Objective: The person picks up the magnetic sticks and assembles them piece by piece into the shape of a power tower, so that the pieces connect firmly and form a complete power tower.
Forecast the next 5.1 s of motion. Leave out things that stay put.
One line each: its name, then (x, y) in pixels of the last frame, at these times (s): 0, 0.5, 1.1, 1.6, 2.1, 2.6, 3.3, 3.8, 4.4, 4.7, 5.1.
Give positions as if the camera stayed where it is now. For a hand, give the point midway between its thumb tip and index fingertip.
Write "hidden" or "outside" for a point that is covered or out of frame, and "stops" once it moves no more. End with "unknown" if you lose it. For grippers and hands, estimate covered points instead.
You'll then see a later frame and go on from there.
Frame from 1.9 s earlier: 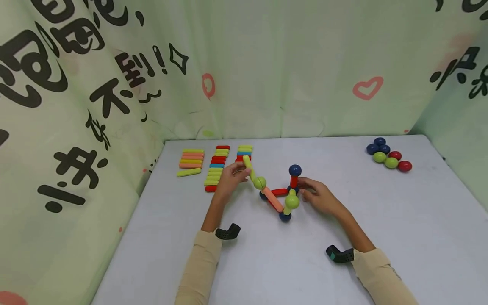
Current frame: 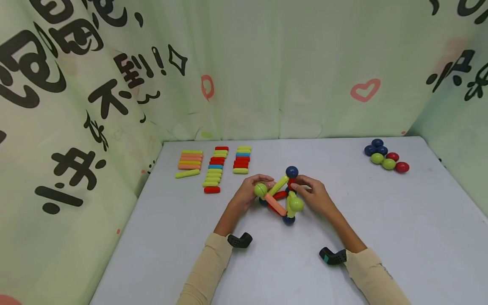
magnetic stick-and-ball tower: (281, 197) (282, 199) (283, 200) (283, 200) (284, 200) (285, 201) (285, 202) (288, 189) stops
long yellow-green stick: (278, 186) (289, 185) stops
short red stick: (212, 190) (219, 185) (229, 177) (265, 172) (279, 178) (285, 181) (295, 172) stops
short yellow-green stick: (241, 171) (241, 171) (241, 171) (241, 171) (241, 171) (241, 171) (241, 171) (242, 177) (270, 172) (279, 175) (277, 174)
left hand: (278, 180) (232, 185) (237, 179) (269, 167) (288, 175) (296, 179) (247, 172) (253, 176) (278, 171) stops
right hand: (297, 182) (299, 186) (302, 197) (304, 192) (309, 180) (307, 181) (301, 201) (301, 198) (300, 196) stops

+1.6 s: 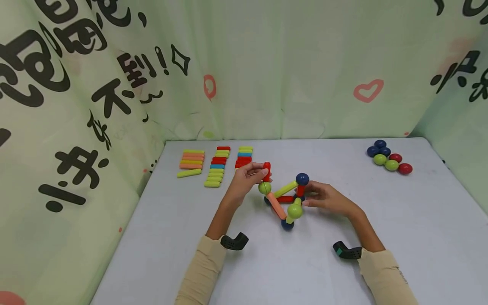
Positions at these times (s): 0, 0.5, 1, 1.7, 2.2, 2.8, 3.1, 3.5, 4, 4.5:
magnetic stick-and-ball tower: (284, 201) (286, 200) (287, 201) (286, 203) (290, 190) (289, 187) stops
short red stick: (267, 172) (281, 178) (288, 181) (298, 172) stops
short yellow-green stick: (243, 171) (243, 171) (243, 171) (243, 171) (244, 177) (272, 173) (281, 175) (279, 175) (278, 175) (279, 170)
left hand: (271, 168) (290, 175) (298, 180) (248, 172) (254, 176) (280, 172) (286, 174) (283, 172) (281, 171) (232, 178)
right hand: (306, 193) (311, 180) (309, 181) (303, 201) (303, 198) (302, 196) (301, 197) stops

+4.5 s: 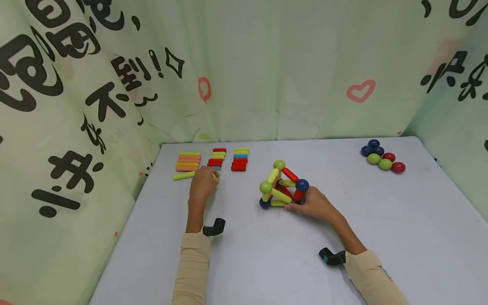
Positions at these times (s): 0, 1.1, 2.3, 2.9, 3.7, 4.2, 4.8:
short yellow-green stick: hidden (260, 164) (282, 179) stops
short yellow-green stick: (210, 181) (210, 181) (210, 181) (210, 181) (212, 183) (213, 183) (256, 158)
left hand: (228, 180) (265, 167) (284, 179) (286, 181) (225, 179) (222, 184) (262, 157)
right hand: (295, 200) (298, 190) (305, 181) (302, 182) (296, 196) stops

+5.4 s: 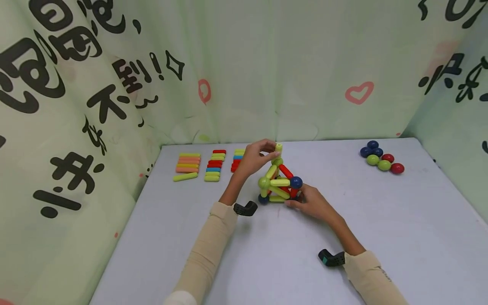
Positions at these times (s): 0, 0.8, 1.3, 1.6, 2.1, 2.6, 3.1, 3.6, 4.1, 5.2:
short red stick: hidden (241, 170) (244, 172) (247, 173) (251, 177) (268, 173) (265, 172) (266, 160) stops
short yellow-green stick: (211, 179) (211, 179) (211, 179) (211, 179) (211, 179) (211, 179) (211, 179) (213, 179) (230, 179) (287, 179)
left hand: (284, 150) (249, 170) (252, 177) (245, 172) (258, 171) (273, 169) (267, 165) (224, 177) (241, 179) (280, 167)
right hand: (293, 196) (293, 195) (292, 192) (292, 192) (293, 192) (292, 191) (293, 191) (298, 191) (292, 189) (312, 182)

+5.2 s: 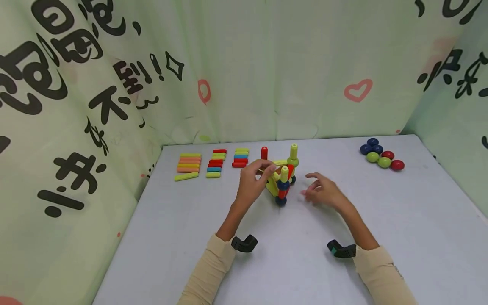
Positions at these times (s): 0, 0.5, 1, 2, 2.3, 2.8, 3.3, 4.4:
red magnetic ball: (397, 165) (396, 164) (408, 162) (295, 139) (272, 143) stops
green magnetic ball: (384, 162) (384, 162) (384, 162) (384, 162) (384, 162) (387, 162) (383, 167) (307, 160)
left hand: (279, 165) (269, 157) (271, 160) (272, 162) (274, 165) (282, 173) (285, 174) (285, 176)
right hand: (312, 180) (400, 159) (403, 153) (299, 139) (324, 138) (387, 157) (384, 164) (311, 159)

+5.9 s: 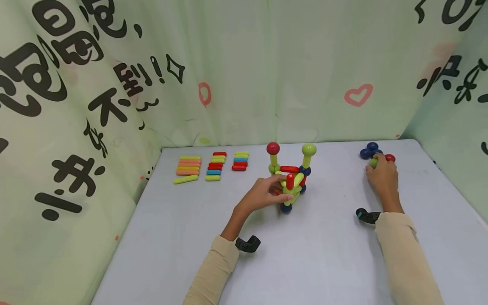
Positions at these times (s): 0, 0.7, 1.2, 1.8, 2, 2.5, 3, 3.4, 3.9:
magnetic stick-and-ball tower: (290, 180) (289, 178) (288, 177) (288, 178) (288, 178) (288, 177) (288, 177) (274, 186) (269, 191)
long yellow-green stick: (185, 179) (185, 179) (185, 179) (185, 179) (185, 179) (188, 182) (213, 156) (244, 156) (260, 162)
green magnetic ball: (374, 163) (341, 161) (299, 165) (287, 171) stops
left hand: (296, 189) (295, 184) (295, 184) (269, 176) (225, 168) (193, 182) (221, 159) (252, 158) (263, 166)
right hand: (375, 162) (343, 160) (302, 166) (310, 164) (321, 163) (299, 174) (300, 178) (288, 186) (289, 177)

